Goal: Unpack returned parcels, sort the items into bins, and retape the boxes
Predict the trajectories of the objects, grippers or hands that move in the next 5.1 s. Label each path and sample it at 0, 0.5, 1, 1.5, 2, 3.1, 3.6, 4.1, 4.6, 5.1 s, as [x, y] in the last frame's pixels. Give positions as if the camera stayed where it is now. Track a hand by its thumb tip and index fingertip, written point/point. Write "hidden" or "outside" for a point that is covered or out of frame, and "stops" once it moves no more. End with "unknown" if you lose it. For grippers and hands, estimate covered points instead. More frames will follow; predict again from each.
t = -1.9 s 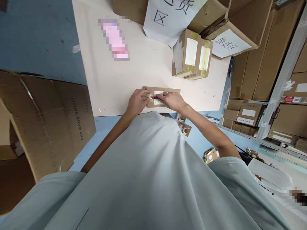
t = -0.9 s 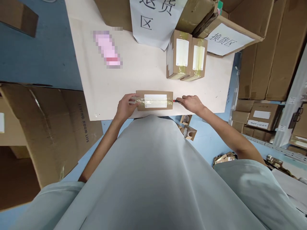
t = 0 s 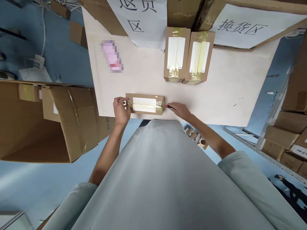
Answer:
small taped cardboard parcel: [145, 104] [139, 103] [137, 104] [138, 107] [137, 106] [139, 110] [139, 108] stops
red and black utility knife: [169, 107] [168, 105] [159, 106] [153, 111] [132, 115] [131, 122] [136, 128] [159, 116] [155, 110] [154, 114]
left hand: [130, 104]/[129, 98] [126, 103]/[124, 97] [123, 105]/[123, 99] [123, 97]/[129, 94] [127, 101]/[128, 99] [128, 103]/[130, 102] [125, 102]/[128, 99] [150, 109]/[153, 107] [149, 106]/[153, 105] [148, 108]/[154, 108]
right hand: [169, 108]/[167, 106] [167, 106]/[165, 106] [155, 107]/[155, 108] [148, 112]/[151, 105] [128, 118]/[132, 107] [127, 126]/[135, 120] [132, 131]/[138, 122] [157, 119]/[161, 107] [153, 113]/[157, 101] [152, 119]/[158, 107]

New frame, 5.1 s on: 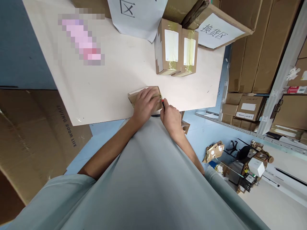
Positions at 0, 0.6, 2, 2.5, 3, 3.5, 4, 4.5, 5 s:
small taped cardboard parcel: [146, 99] [145, 99] [140, 96] [138, 97] [139, 97] [140, 97] [133, 98] [127, 100] [142, 92]
red and black utility knife: [164, 104] [168, 118] [160, 95] [129, 100] [139, 99] [168, 93] [163, 96] [156, 99] [161, 92]
left hand: [158, 99]/[161, 99] [157, 99]/[159, 97] [128, 103]/[122, 95] [127, 103]/[123, 95] [128, 103]/[123, 96] [127, 103]/[121, 95] [119, 104]/[108, 99] [103, 105]/[94, 100] [130, 99]/[130, 97]
right hand: [164, 109]/[165, 98] [168, 121]/[167, 111] [159, 97]/[157, 95] [129, 103]/[131, 99] [145, 98]/[143, 98] [166, 93]/[165, 93] unknown

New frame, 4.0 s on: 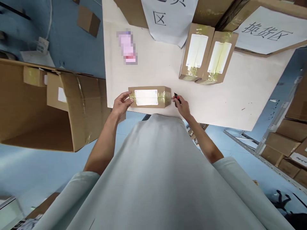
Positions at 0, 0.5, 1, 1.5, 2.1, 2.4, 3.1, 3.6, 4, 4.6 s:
small taped cardboard parcel: [150, 97] [143, 98] [155, 93] [152, 93] [152, 95] [154, 97] [156, 96] stops
red and black utility knife: [175, 101] [167, 103] [169, 97] [150, 104] [145, 104] [147, 111] [151, 112] [148, 112] [192, 103] [185, 98]
left hand: [135, 100]/[131, 93] [125, 97]/[122, 92] [146, 97]/[148, 96] [143, 89]/[142, 87] [144, 92]/[143, 90] [144, 95]/[145, 92] [145, 93]/[145, 89] [146, 92]/[143, 89] [143, 92]/[140, 87] [167, 94]/[167, 92]

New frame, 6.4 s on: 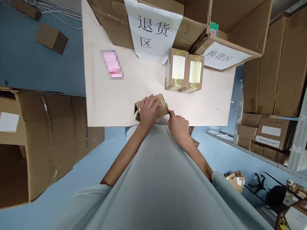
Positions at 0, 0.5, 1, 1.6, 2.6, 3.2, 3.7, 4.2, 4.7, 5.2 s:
red and black utility knife: [170, 113] [170, 111] [169, 111] [173, 120] [167, 104] [172, 112] [169, 108] [168, 105] [182, 110] [186, 115]
left hand: [161, 103]/[162, 104] [160, 105]/[160, 103] [158, 104]/[158, 102] [159, 106]/[159, 103] [161, 106]/[159, 103] [162, 107]/[161, 105] [162, 108]/[161, 106] [161, 107]/[161, 105] [161, 106]/[163, 104] [121, 104]/[120, 102]
right hand: [172, 117]/[172, 112] [172, 115]/[170, 113] [170, 113]/[170, 109] [168, 112]/[165, 113] [167, 109]/[166, 102] [171, 114]/[171, 107] [170, 110]/[169, 103] [168, 109]/[168, 106] [182, 113]/[184, 108] [162, 108]/[157, 103]

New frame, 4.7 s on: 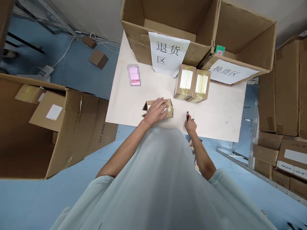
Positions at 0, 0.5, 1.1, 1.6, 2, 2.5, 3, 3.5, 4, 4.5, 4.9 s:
small taped cardboard parcel: [159, 109] [157, 106] [174, 109] [170, 114] [167, 113] [168, 111] [167, 111] [167, 112] [165, 110] [165, 108] [167, 113]
green product box: hidden hidden hidden [175, 112] [175, 112] [175, 112] [175, 112] [175, 112] [171, 110] [175, 109] [187, 100]
left hand: [167, 110]/[169, 109] [134, 104]/[134, 103] [159, 105]/[160, 108] [158, 118]/[154, 114] [153, 121]/[149, 111] [156, 118]/[165, 111] [149, 112]/[154, 107] [156, 112]/[157, 104] [175, 117]/[180, 111] [173, 115]/[178, 109] [173, 100]/[172, 82]
right hand: [187, 121]/[190, 117] [167, 111]/[163, 107] [189, 115]/[185, 113] [184, 114]/[184, 106] [180, 101]/[182, 101] [175, 108]/[173, 108] [180, 121]/[182, 117] [176, 124]/[179, 110] [176, 123]/[181, 106] [176, 124]/[181, 105] [176, 121]/[187, 102]

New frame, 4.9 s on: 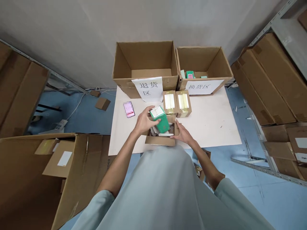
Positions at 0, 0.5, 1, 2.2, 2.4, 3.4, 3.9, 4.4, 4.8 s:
green product box: [160, 119] [157, 117] [164, 119] [205, 121] [208, 123] [213, 119] [212, 121] stops
left hand: [159, 121]/[155, 108] [147, 111]/[142, 107] [153, 119]/[156, 121] [195, 134]/[189, 119] [200, 130]/[193, 118] [200, 117]/[200, 117] [200, 118]/[202, 116] [201, 122]/[203, 113] [203, 123]/[204, 114]
right hand: [170, 138]/[175, 118] [166, 131]/[174, 113] [169, 128]/[173, 110] [202, 130]/[198, 115] [202, 130]/[197, 119] [205, 113]/[203, 111] [202, 118]/[201, 119] [202, 118]/[201, 117] [204, 119]/[202, 115]

